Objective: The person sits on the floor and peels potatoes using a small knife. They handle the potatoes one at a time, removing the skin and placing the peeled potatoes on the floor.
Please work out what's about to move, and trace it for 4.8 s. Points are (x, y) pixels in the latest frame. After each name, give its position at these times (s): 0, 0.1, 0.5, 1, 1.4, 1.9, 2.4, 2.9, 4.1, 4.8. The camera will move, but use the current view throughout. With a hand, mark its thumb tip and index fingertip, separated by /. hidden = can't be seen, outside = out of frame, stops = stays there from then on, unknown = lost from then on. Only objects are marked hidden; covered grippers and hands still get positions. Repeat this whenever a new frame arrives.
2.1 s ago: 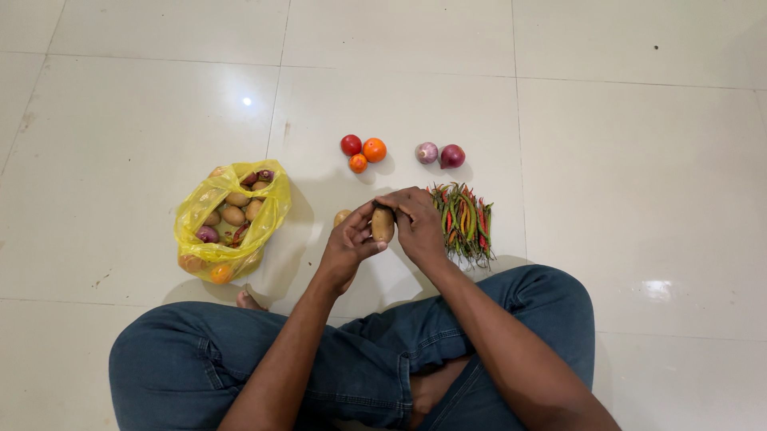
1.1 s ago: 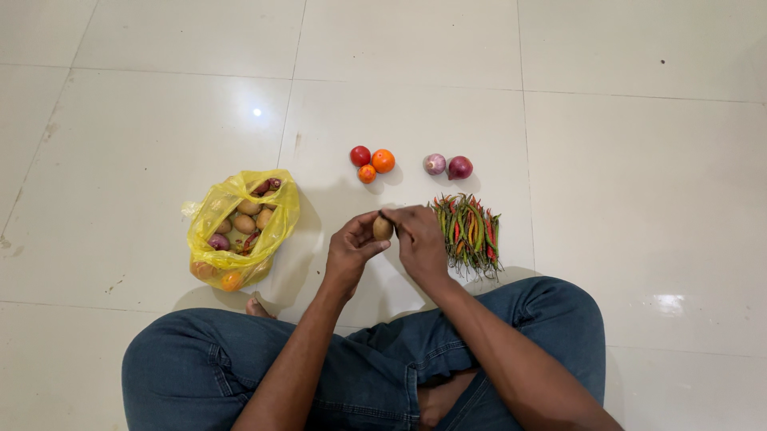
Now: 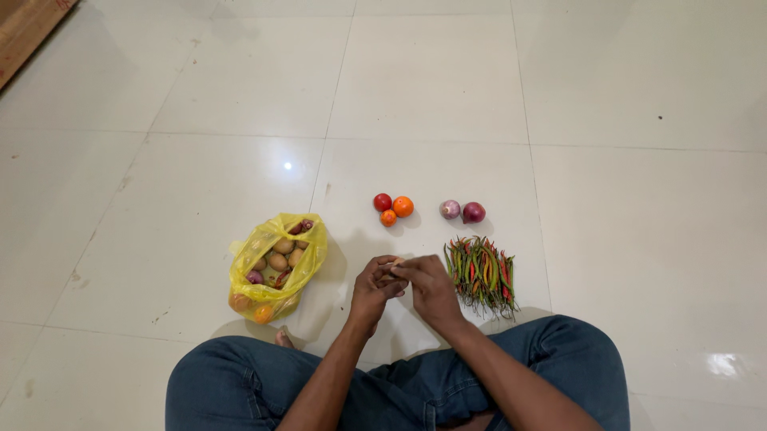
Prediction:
brown oval potato: (395, 271) (398, 270) (403, 274) (408, 281) (394, 267) (402, 267) (393, 264) (393, 260) (402, 268) (400, 273)
small black knife: (398, 274) (399, 275) (416, 275) (420, 274) (398, 277) (415, 270) (402, 266) (397, 265) (408, 254) (405, 260)
left hand: (402, 286)/(397, 260) (403, 286)/(398, 260) (407, 283)/(399, 261) (418, 304)/(405, 263) (408, 284)/(384, 251) (408, 283)/(398, 256) (399, 271)/(390, 250) (400, 277)/(390, 246) (409, 290)/(402, 249) (409, 294)/(398, 248)
right hand: (415, 280)/(395, 269) (415, 278)/(397, 267) (420, 265)/(408, 256) (421, 266)/(406, 260) (411, 293)/(392, 281) (420, 258)/(406, 247) (411, 270)/(399, 259) (412, 273)/(395, 260) (417, 257)/(400, 245) (412, 263)/(397, 251)

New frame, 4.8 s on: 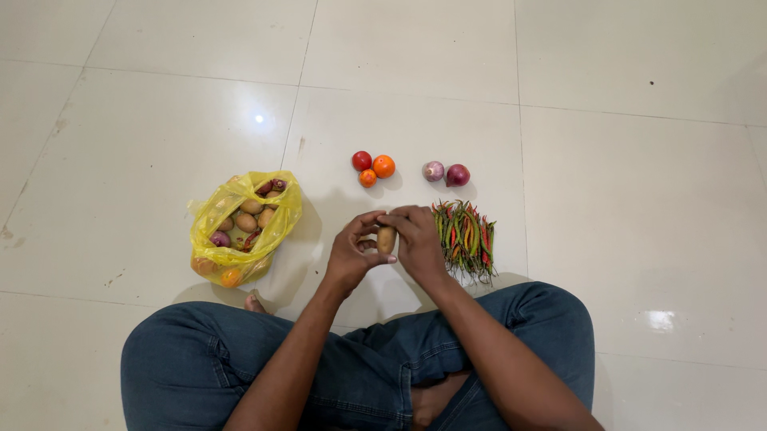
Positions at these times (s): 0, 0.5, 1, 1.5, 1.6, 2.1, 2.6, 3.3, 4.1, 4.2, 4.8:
brown oval potato: (386, 239) (374, 222) (373, 223) (385, 237) (385, 234) (381, 231) (375, 228) (374, 229) (376, 231) (377, 230) (376, 225)
left hand: (395, 261)/(384, 213) (383, 247)/(364, 202) (384, 247)/(365, 205) (392, 258)/(382, 211) (389, 254)/(381, 211) (382, 239)/(382, 213) (382, 239)/(373, 213) (381, 243)/(371, 223) (386, 245)/(378, 218) (385, 244)/(378, 219) (380, 237)/(375, 221)
right hand: (398, 229)/(383, 217) (389, 253)/(369, 237) (389, 247)/(370, 235) (404, 225)/(387, 215) (403, 222)/(388, 211) (400, 228)/(387, 215) (396, 232)/(383, 217) (397, 227)/(385, 216) (397, 235)/(383, 226) (398, 235)/(383, 226) (393, 240)/(376, 229)

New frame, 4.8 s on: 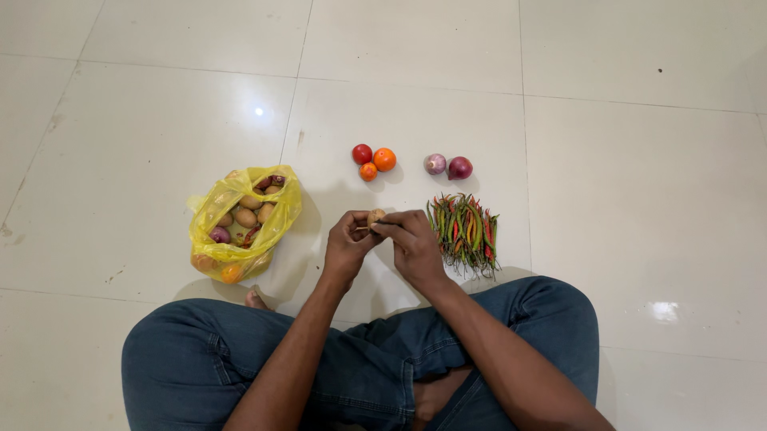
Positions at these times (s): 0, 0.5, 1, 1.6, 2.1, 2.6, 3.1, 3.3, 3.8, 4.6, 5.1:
brown oval potato: (376, 220) (381, 227) (383, 228) (379, 223) (373, 223) (376, 230) (374, 228) (370, 224) (374, 224) (372, 221) (388, 234)
small black knife: (380, 224) (389, 219) (397, 230) (391, 228) (380, 224) (387, 225) (393, 228) (392, 228) (394, 230) (379, 225) (392, 220)
left hand: (381, 232)/(375, 216) (388, 235)/(382, 225) (389, 243)/(385, 218) (384, 236)/(380, 214) (384, 237)/(374, 212) (387, 242)/(377, 217) (386, 241)/(376, 215) (381, 239)/(365, 211) (379, 238)/(366, 207) (367, 223)/(365, 207) (387, 239)/(385, 214)
right hand: (394, 235)/(377, 225) (403, 225)/(385, 212) (401, 222)/(386, 212) (397, 226)/(384, 215) (396, 233)/(380, 220) (398, 230)/(382, 213) (398, 224)/(381, 212) (397, 222)/(383, 211) (398, 222)/(384, 209) (390, 230)/(378, 216) (400, 221)/(386, 209)

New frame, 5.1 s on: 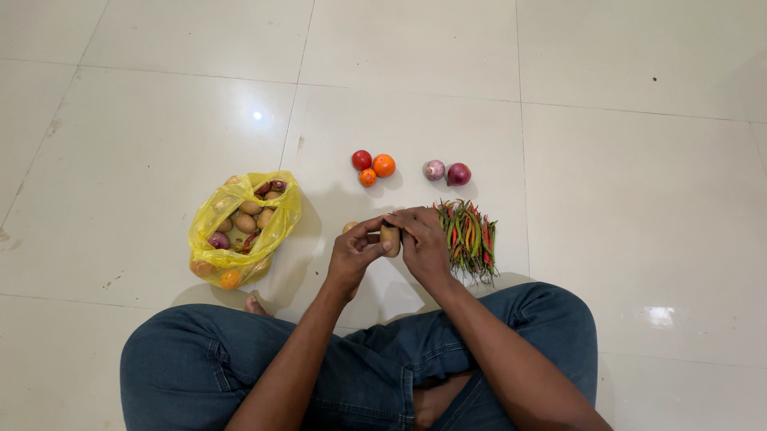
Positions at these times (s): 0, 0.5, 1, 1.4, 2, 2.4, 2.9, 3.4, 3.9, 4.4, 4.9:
brown oval potato: (389, 239) (388, 239) (386, 237) (378, 229) (379, 228) (374, 223) (376, 225) (381, 227) (382, 229) (386, 233) (372, 224)
small black knife: (394, 226) (392, 227) (393, 228) (384, 228) (390, 227) (389, 226) (393, 237) (393, 223) (389, 222) (392, 222) (379, 234)
left hand: (389, 245)/(387, 220) (384, 237)/(387, 217) (383, 239)/(382, 216) (369, 229)/(376, 211) (370, 231)/(373, 211) (369, 230)/(364, 208) (376, 238)/(368, 207) (378, 240)/(377, 208) (373, 233)/(380, 208) (375, 232)/(385, 212) (364, 222)/(371, 204)

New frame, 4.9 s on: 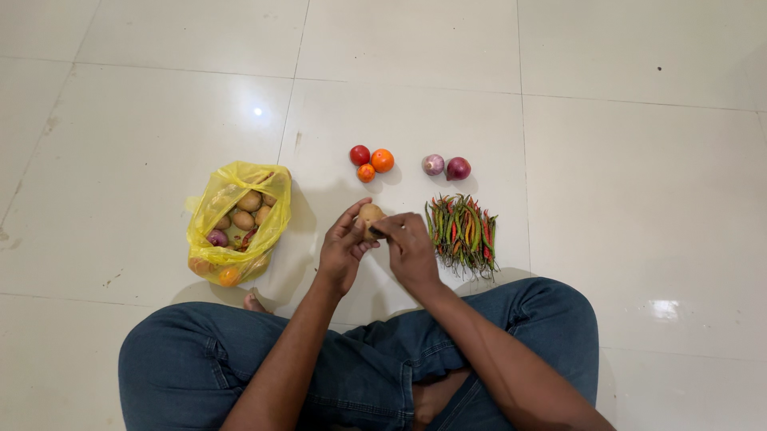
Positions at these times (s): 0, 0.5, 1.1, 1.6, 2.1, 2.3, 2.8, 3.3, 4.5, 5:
brown oval potato: (370, 220) (369, 216) (374, 218) (378, 224) (380, 224) (382, 230) (381, 232) (383, 234) (386, 231) (379, 228)
small black knife: (378, 230) (378, 226) (381, 227) (384, 225) (384, 223) (391, 222) (390, 225) (392, 225) (391, 225) (386, 226)
left hand: (362, 218)/(369, 200) (367, 222)/(366, 197) (381, 244)/(372, 203) (386, 245)/(378, 208) (384, 236)/(381, 210) (385, 245)/(382, 212) (385, 247)/(381, 217) (391, 250)/(381, 221) (395, 252)/(385, 214) (390, 246)/(375, 209)

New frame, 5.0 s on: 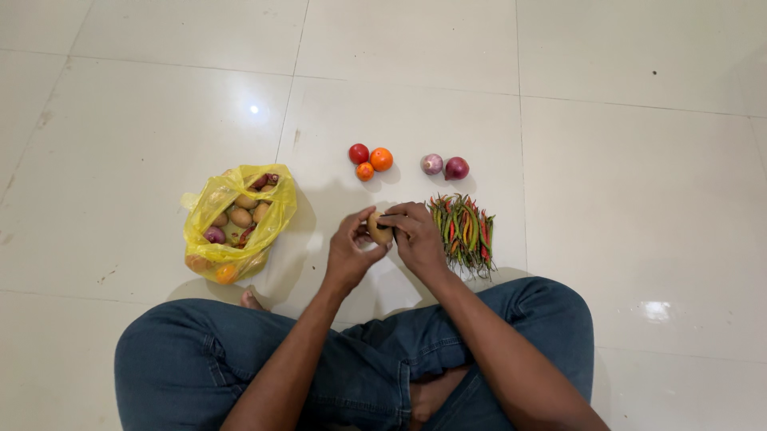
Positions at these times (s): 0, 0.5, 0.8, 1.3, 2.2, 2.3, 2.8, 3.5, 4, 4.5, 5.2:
right hand: (397, 226)/(382, 218) (393, 232)/(380, 220) (388, 235)/(375, 222) (398, 221)/(384, 209) (391, 231)/(377, 220) (397, 221)/(382, 211) (386, 240)/(372, 225) (393, 225)/(381, 211) (392, 229)/(380, 216) (386, 239)/(371, 225) (393, 223)/(380, 213)

